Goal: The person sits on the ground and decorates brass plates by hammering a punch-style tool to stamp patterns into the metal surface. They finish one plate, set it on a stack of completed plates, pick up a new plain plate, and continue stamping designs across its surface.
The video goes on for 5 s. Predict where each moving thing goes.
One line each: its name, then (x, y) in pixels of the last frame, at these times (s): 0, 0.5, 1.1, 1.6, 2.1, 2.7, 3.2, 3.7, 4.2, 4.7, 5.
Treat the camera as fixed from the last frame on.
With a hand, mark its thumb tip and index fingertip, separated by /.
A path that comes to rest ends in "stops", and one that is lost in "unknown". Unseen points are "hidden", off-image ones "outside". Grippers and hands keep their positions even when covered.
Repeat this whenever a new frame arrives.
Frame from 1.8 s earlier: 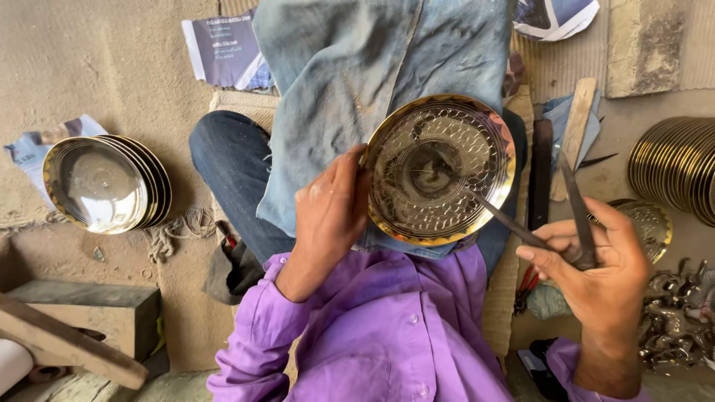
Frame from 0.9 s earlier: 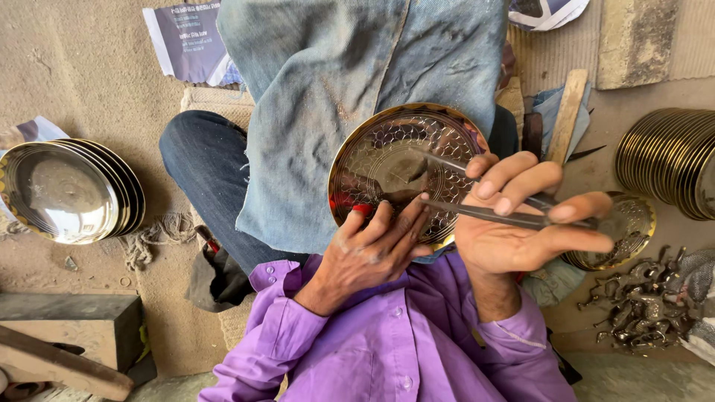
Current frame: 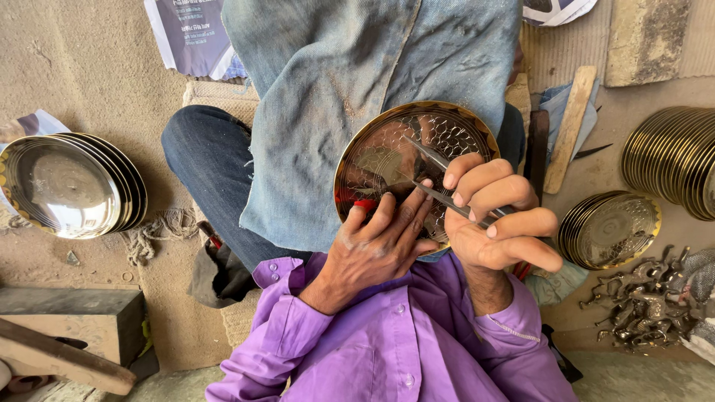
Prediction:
steel divider compass: (475, 199) (451, 185) (398, 235) (355, 305) (342, 321) (311, 320) (327, 316) (327, 304) (322, 258) (333, 257) (331, 293)
patterned brass plate: (417, 176) (404, 166) (375, 197) (334, 256) (327, 268) (295, 290) (310, 282) (286, 297) (311, 240) (325, 229) (327, 245)
left hand: (435, 238)/(426, 191) (422, 228)/(413, 184) (387, 251)/(381, 220) (342, 264)/(330, 214) (336, 275)/(319, 241) (316, 288)/(257, 258) (331, 283)/(273, 245) (243, 263)/(192, 250) (249, 224)/(241, 208) (257, 213)/(250, 196) (255, 227)/(245, 212)
right hand: (556, 268)/(501, 220) (526, 257)/(475, 214) (428, 290)/(414, 248) (363, 340)/(367, 295) (348, 341)/(358, 308) (330, 351)/(325, 307) (343, 333)/(340, 304) (343, 304)/(340, 287) (321, 256)/(328, 247) (336, 265)/(338, 248) (308, 314)/(340, 279)

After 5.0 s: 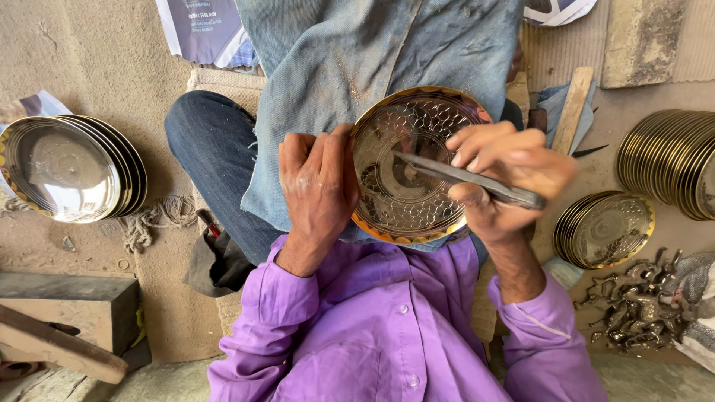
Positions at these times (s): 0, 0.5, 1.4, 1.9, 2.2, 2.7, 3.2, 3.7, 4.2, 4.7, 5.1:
steel divider compass: (469, 179) (422, 200) (418, 166) (416, 148) (420, 146) (446, 166) (591, 158) outside outside outside outside
patterned brass plate: (423, 164) (408, 184) (403, 166) (408, 163) (408, 169) (423, 164) (450, 166) outside hidden hidden hidden
plain brass plate: (59, 170) (59, 170) (59, 170) (59, 170) (59, 170) (59, 170) (59, 170) (59, 170) (59, 170) (58, 264) (90, 256)
left hand: (351, 144)/(348, 122) (334, 164)/(331, 142) (332, 150)/(331, 126) (336, 148)/(332, 131) (333, 186)/(328, 181) (356, 211)/(351, 220) (328, 206)/(333, 207) (141, 268)/(193, 257) (103, 285)/(156, 278) (110, 284)/(122, 290) (125, 277)/(137, 274)
right hand: (448, 198)/(474, 169) (458, 223)/(416, 196) (423, 168)/(428, 161) (460, 149)/(450, 128) (472, 160)/(433, 130) (488, 170)/(464, 130) (539, 167)/(552, 159) outside outside unknown

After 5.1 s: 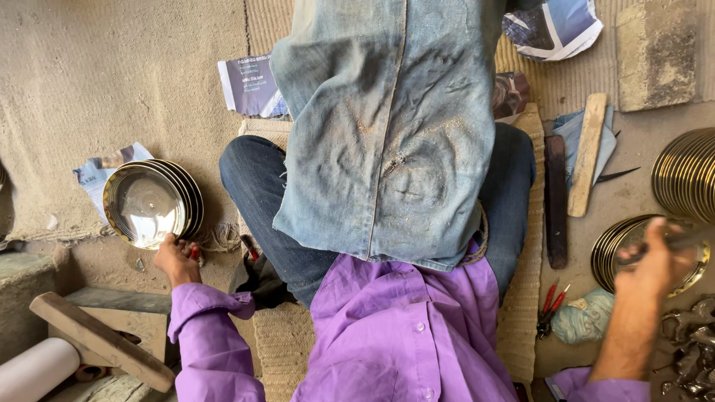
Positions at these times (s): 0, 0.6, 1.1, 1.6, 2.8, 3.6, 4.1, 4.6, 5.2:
steel divider compass: (670, 243) (578, 237) (483, 238) (443, 173) (420, 158) (341, 162) (345, 154) (350, 145) (383, 135)
plain brass plate: (144, 205) (153, 187) (405, 180) (404, 157) (393, 155) (364, 166) (368, 170) (371, 175) (377, 164)
left hand: (164, 223)/(173, 225) (148, 240)/(148, 235) (341, 152)/(332, 161) (415, 216)/(408, 187) (408, 215)/(396, 179) (303, 133)/(293, 126) (303, 178)/(293, 183) (314, 135)/(304, 134) (339, 99)/(330, 99)
right hand: (655, 220)/(664, 220) (550, 245)/(592, 213) (475, 252)/(488, 215) (452, 193)/(433, 156) (450, 182)/(404, 145) (374, 192)/(372, 193) (362, 140)/(364, 129) (395, 149)/(389, 133) (425, 152)/(400, 117)

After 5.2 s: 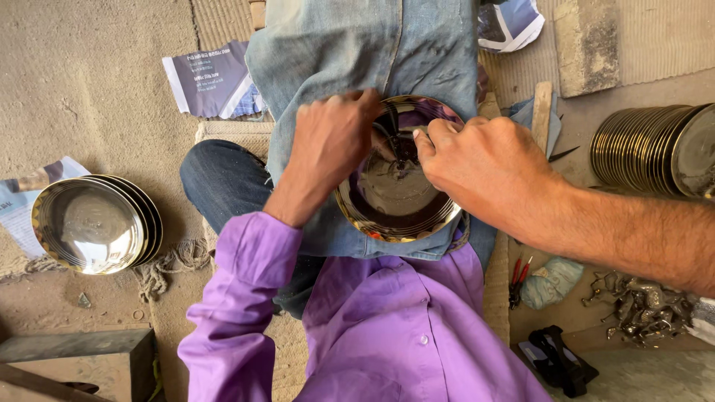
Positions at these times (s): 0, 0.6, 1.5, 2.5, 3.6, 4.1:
steel divider compass: (418, 143) (431, 155) (497, 185) (510, 181) (534, 194) (540, 195)
plain brass plate: (402, 169) (408, 167) (210, 132) (173, 70) stops
plain brass plate: (88, 227) (88, 227) (88, 227) (115, 214) (128, 242) (421, 162)
left hand: (370, 111)/(360, 111) (368, 118)/(355, 120) (208, 192)/(209, 202) (172, 211)/(188, 198) (179, 288)/(163, 273) (394, 131)/(391, 112)
right hand: (459, 157)/(433, 127) (448, 180)/(443, 130) (489, 201)/(508, 146) (492, 197)/(512, 151) (521, 212)/(545, 166) (532, 215)/(558, 171)

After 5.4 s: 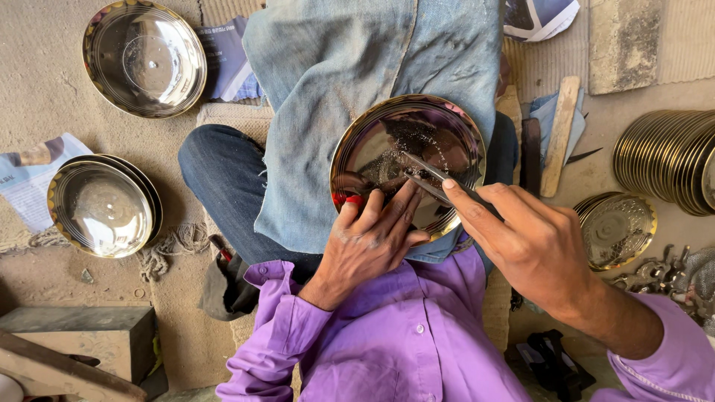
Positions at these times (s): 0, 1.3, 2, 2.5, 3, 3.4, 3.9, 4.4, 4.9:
steel divider compass: (451, 190) hidden (419, 167) (437, 187) (446, 204) (496, 216) (479, 203) (488, 198) (496, 207)
plain brass plate: (408, 171) (403, 183) (407, 187) (410, 195) (409, 199) (279, 168) (115, 55) (141, 56) (141, 56)
plain brass plate: (101, 209) (101, 209) (101, 209) (101, 209) (101, 209) (101, 209) (101, 209) (91, 209) (117, 224)
left hand: (426, 231)/(416, 187) (333, 186)/(327, 185) (339, 170)/(330, 174) (362, 145)/(350, 135) (353, 250)/(353, 263) (244, 247)/(251, 234) (134, 95)/(134, 90) (105, 210)/(162, 190) (151, 242)/(152, 226)
right hand: (465, 216)/(449, 182) (415, 181)/(420, 170) (475, 184)/(449, 146) (474, 202)/(454, 159) (447, 234)/(466, 182) (477, 235)/(506, 181) (458, 212)/(496, 175) (464, 208)/(499, 169) (477, 216)/(510, 177)

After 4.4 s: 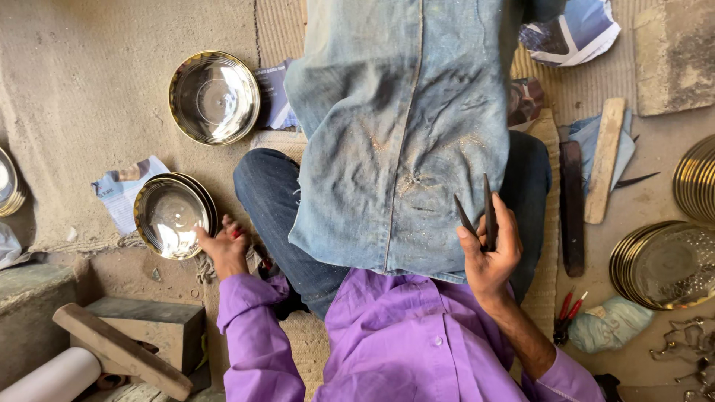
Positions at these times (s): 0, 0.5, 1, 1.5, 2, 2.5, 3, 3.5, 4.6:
steel divider compass: (480, 220) (489, 228) (531, 242) (500, 233) (464, 203) (462, 201) (461, 200) (409, 195) (432, 197)
plain brass plate: (172, 218) (190, 236) (322, 206) (435, 198) (426, 186) (426, 187) (424, 190) (410, 208) (418, 228)
left hand: (183, 219)/(223, 205) (212, 246)/(214, 233) (280, 251)/(289, 243) (376, 190)/(372, 175) (445, 245)/(438, 207) (445, 245)/(438, 205) (437, 243)/(439, 211) (361, 172)/(353, 162) (377, 171)/(368, 174)
right hand: (459, 228)/(492, 195) (471, 235)/(503, 203) (509, 260)/(549, 217) (497, 251)/(513, 214) (482, 233)/(468, 198) (479, 233)/(462, 197) (486, 219)/(454, 189) (451, 213)/(453, 231) (480, 207)/(467, 185)

